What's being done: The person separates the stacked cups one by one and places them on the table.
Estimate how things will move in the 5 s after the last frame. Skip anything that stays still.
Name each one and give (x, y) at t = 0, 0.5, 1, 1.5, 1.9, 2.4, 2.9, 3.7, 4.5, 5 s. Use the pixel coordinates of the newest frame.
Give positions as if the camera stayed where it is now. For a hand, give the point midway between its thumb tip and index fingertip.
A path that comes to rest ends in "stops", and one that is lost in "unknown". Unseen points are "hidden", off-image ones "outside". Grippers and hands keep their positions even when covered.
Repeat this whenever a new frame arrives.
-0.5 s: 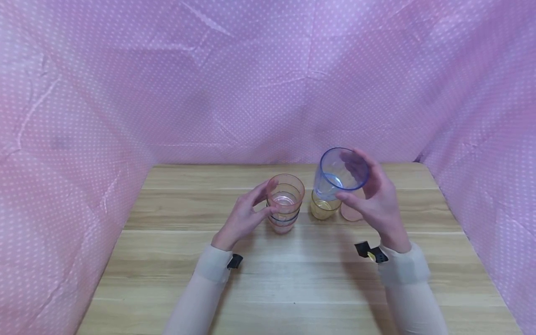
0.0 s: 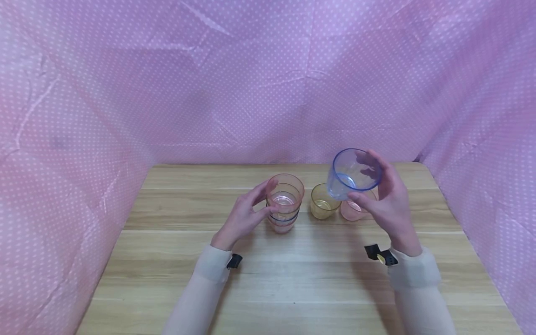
blue transparent plastic cup: (353, 174) (365, 179) (375, 184) (386, 185) (396, 187) (404, 189) (408, 192) (399, 199) (394, 205) (392, 206)
right hand: (357, 173) (371, 179) (383, 184) (395, 186) (403, 188) (413, 190) (416, 193) (405, 199) (399, 203) (398, 204)

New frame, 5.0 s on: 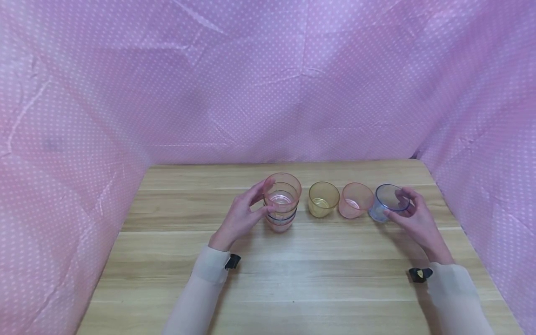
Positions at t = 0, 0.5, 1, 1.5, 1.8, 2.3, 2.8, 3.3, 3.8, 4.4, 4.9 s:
right hand: (395, 201) (397, 202) (404, 197) (388, 195) (368, 200) (327, 204) (296, 193) (285, 192) stops

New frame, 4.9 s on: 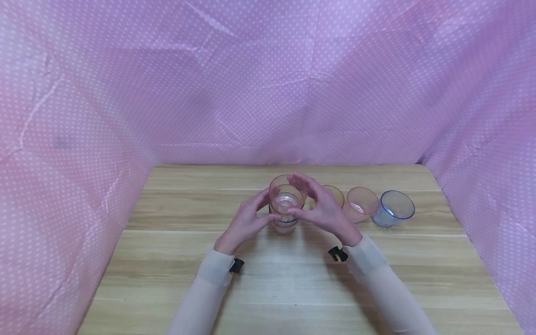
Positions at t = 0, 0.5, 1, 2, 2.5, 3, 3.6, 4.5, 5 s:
pink transparent plastic cup: (288, 195) (288, 193) (291, 190) (312, 184) (326, 189) (341, 195) (359, 205) (393, 213) (399, 222)
right hand: (289, 194) (290, 194) (293, 191) (313, 185) (328, 189) (343, 196) (363, 207) (398, 218) (408, 228)

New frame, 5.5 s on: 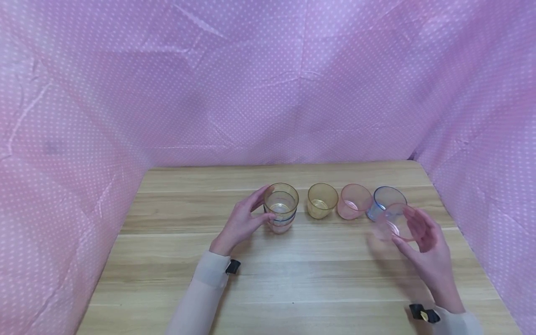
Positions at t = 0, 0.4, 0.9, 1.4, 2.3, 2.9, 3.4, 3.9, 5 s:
pink transparent plastic cup: (399, 223) (403, 229) (400, 233) stops
right hand: (407, 228) (411, 232) (407, 234) (409, 237) (399, 214) (340, 206) (306, 200) (287, 201) (282, 201)

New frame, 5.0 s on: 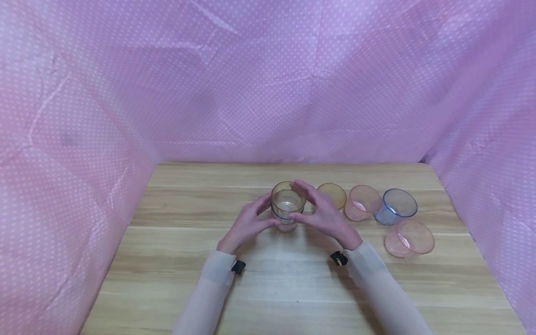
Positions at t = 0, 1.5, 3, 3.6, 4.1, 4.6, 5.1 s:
yellow transparent plastic cup: (288, 201) (289, 200) (308, 190) (322, 195) (337, 203) (354, 211) (364, 222)
right hand: (290, 200) (289, 200) (309, 193) (324, 199) (340, 207) (356, 215) (369, 225)

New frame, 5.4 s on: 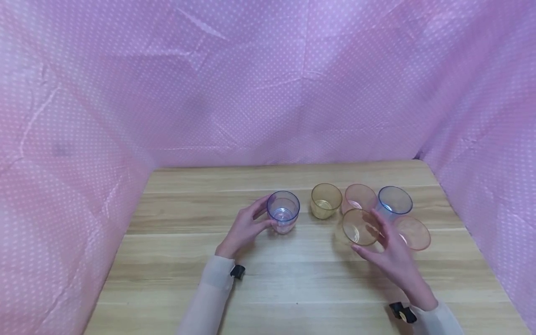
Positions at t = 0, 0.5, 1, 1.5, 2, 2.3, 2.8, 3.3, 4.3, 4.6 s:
yellow transparent plastic cup: (358, 229) (361, 233) (364, 234) stops
right hand: (362, 230) (364, 235) (368, 236) (371, 235) (375, 230) (374, 223) (350, 219) (326, 218) (289, 208) (284, 207)

